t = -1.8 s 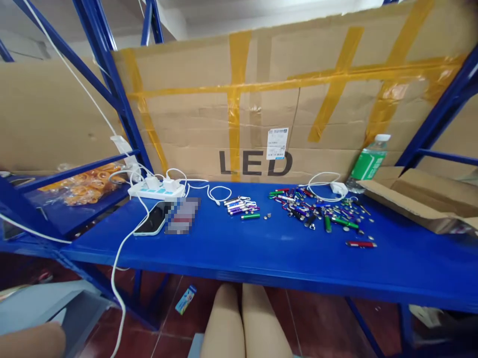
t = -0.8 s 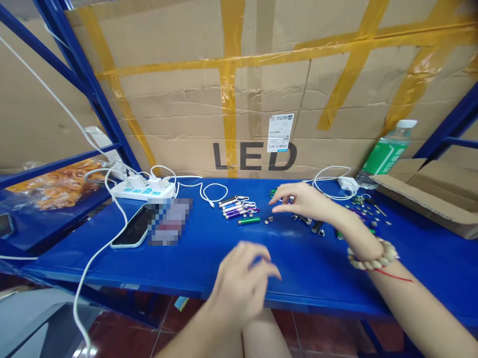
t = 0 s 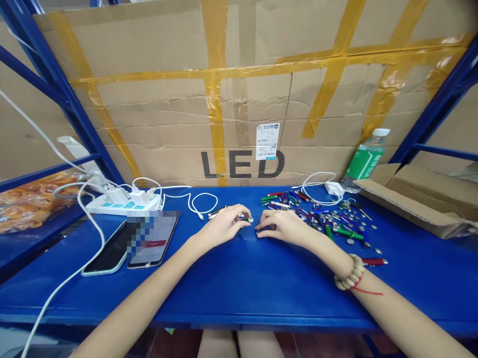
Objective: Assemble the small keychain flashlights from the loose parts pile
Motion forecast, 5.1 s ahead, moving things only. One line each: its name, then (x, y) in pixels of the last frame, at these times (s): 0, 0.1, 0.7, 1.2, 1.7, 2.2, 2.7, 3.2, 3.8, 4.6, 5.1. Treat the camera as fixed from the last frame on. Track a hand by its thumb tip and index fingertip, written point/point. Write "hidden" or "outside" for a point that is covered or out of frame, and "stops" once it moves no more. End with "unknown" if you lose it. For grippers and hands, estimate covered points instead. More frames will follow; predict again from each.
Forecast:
green keychain flashlight body: (242, 218) (242, 217) (244, 223) (246, 225) (245, 223) (250, 223) (249, 223) (247, 218) (249, 222) (249, 218) (250, 226)
small silver button battery: (257, 231) (257, 232) (253, 220) hidden hidden hidden hidden hidden hidden hidden hidden
small metal flashlight end piece: hidden hidden hidden hidden hidden (282, 201) (257, 215) (257, 213) (258, 221) (256, 217) (257, 227)
left hand: (247, 222)/(250, 220) (247, 220)/(251, 217) (250, 226)/(252, 220) (253, 227)/(255, 223) (254, 225)/(251, 218) (254, 226)/(257, 223) (253, 227)/(255, 222) (251, 221)/(254, 215) (254, 226)/(259, 213) (253, 220)/(259, 217) (253, 227)/(259, 228)
right hand: (258, 235)/(256, 231) (257, 235)/(256, 234) (255, 221)/(255, 220) (296, 199)/(293, 196) (320, 220)/(321, 217) (286, 201)/(287, 204) (259, 215)/(259, 217) (258, 212)/(259, 215) (257, 223)/(259, 224) (258, 220)/(258, 215) (258, 226)/(258, 226)

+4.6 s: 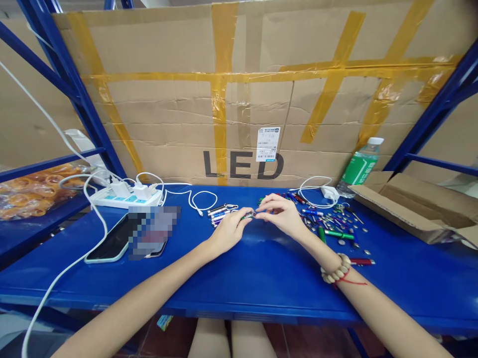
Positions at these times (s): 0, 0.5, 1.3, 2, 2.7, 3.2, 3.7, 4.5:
green keychain flashlight body: (247, 216) (248, 223) (247, 223) (248, 221) (248, 228) (248, 223) (245, 214) (249, 227)
small metal flashlight end piece: (254, 214) (254, 223) (255, 219) (256, 218) (254, 226) (253, 221) (251, 212) hidden
left hand: (251, 217)/(256, 214) (251, 224)/(256, 225) (251, 224)/(252, 225) (255, 220)/(260, 225) (251, 229)/(255, 233) (250, 225)/(257, 220) (246, 216)/(252, 212) (252, 229)/(251, 234)
right hand: (256, 217)/(256, 212) (256, 223)/(255, 222) (252, 220)/(259, 229) (258, 218)/(258, 216) (251, 226)/(256, 228) (249, 222)/(257, 226) (253, 216)/(250, 210) (251, 225)/(254, 226)

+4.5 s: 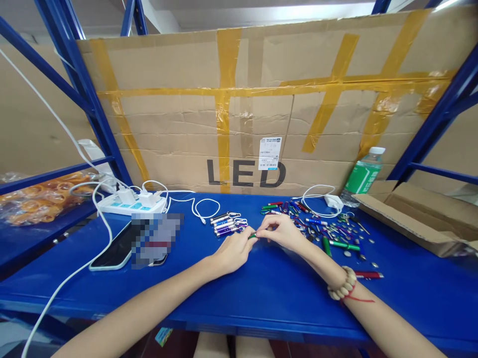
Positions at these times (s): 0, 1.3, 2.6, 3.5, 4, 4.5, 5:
green keychain flashlight body: (252, 236) (251, 238) (250, 222) (252, 227) (253, 228) (251, 233) (250, 229)
small metal flashlight end piece: hidden hidden (254, 220) (257, 226) (258, 227) (255, 232) (255, 227)
left hand: (255, 238)/(254, 243) (253, 241)/(253, 241) (250, 226)/(255, 226) (252, 228)/(259, 224) (252, 232)/(258, 232) (250, 235)/(256, 235) (251, 232)/(257, 226)
right hand: (254, 234)/(257, 235) (253, 239)/(259, 241) (257, 224)/(254, 220) (260, 227)/(256, 224) (258, 230)/(258, 228) (253, 235)/(256, 234) (252, 230)/(258, 233)

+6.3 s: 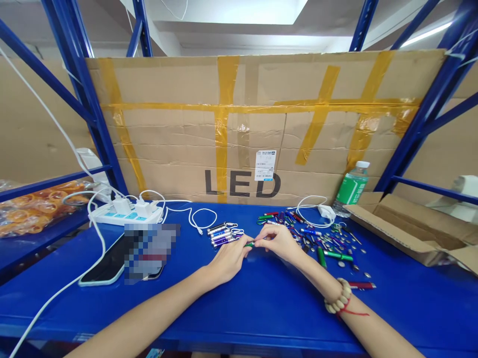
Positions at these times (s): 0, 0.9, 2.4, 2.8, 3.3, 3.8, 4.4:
green keychain flashlight body: (249, 244) (251, 237) (250, 246) (251, 243) (251, 242) (219, 210) (229, 220)
left hand: (248, 247)/(254, 246) (251, 239)/(257, 241) (250, 248)/(256, 246) (252, 246)/(260, 239) (253, 245)/(258, 238) (220, 213)/(222, 213) (207, 212)/(205, 211)
right hand: (253, 244)/(256, 243) (256, 237)/(256, 233) (252, 245)/(258, 245) (254, 245)/(259, 244) (255, 238)/(259, 241) (260, 227)/(263, 230) (257, 236)/(260, 237)

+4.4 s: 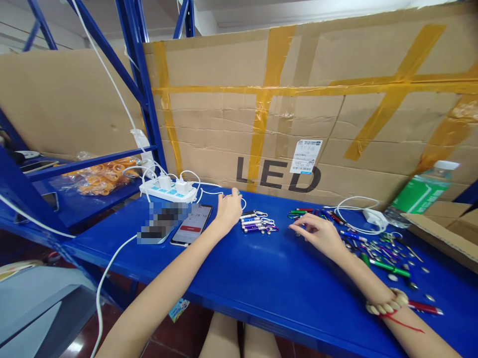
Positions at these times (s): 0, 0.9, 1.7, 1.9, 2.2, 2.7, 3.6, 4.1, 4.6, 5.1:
green keychain flashlight body: (264, 207) (279, 225) (285, 230) (288, 231) (285, 229) (282, 229) (284, 232) (285, 234) stops
small metal flashlight end piece: hidden (286, 223) (291, 230) (296, 231) (290, 228) (286, 228) (290, 234) (291, 236) (286, 237) (285, 234)
left hand: (240, 196)/(238, 195) (281, 228)/(278, 225) (282, 233)/(280, 230) (283, 232)/(281, 229) (282, 231)/(286, 223) (280, 230)/(282, 228) (279, 233)/(280, 233) (280, 235)/(278, 234) (284, 241)/(283, 240) (282, 236)/(282, 235)
right hand: (292, 227)/(293, 229) (285, 225)/(288, 225) (287, 231)/(293, 232) (292, 234)/(298, 234) (282, 231)/(297, 242) (281, 234)/(295, 243) (290, 235)/(292, 237) (290, 235)/(294, 240) (282, 237)/(291, 244) (283, 233)/(288, 239)

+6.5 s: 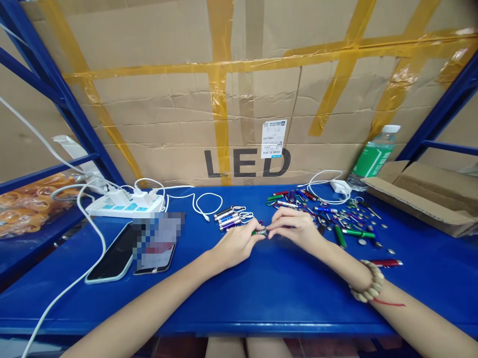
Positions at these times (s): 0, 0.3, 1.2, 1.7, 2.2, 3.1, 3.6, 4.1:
left hand: (260, 235)/(262, 234) (261, 236)/(261, 237) (261, 233)/(268, 226) (260, 229)/(266, 227) (258, 225)/(262, 225) (259, 232)/(264, 231) (259, 232)/(265, 229) (262, 230)/(267, 223)
right hand: (269, 230)/(266, 232) (268, 233)/(267, 234) (262, 228)/(269, 234) (261, 227)/(272, 232) (266, 225)/(263, 220) (272, 225)/(266, 230) (264, 229)/(266, 229) (264, 224)/(269, 227)

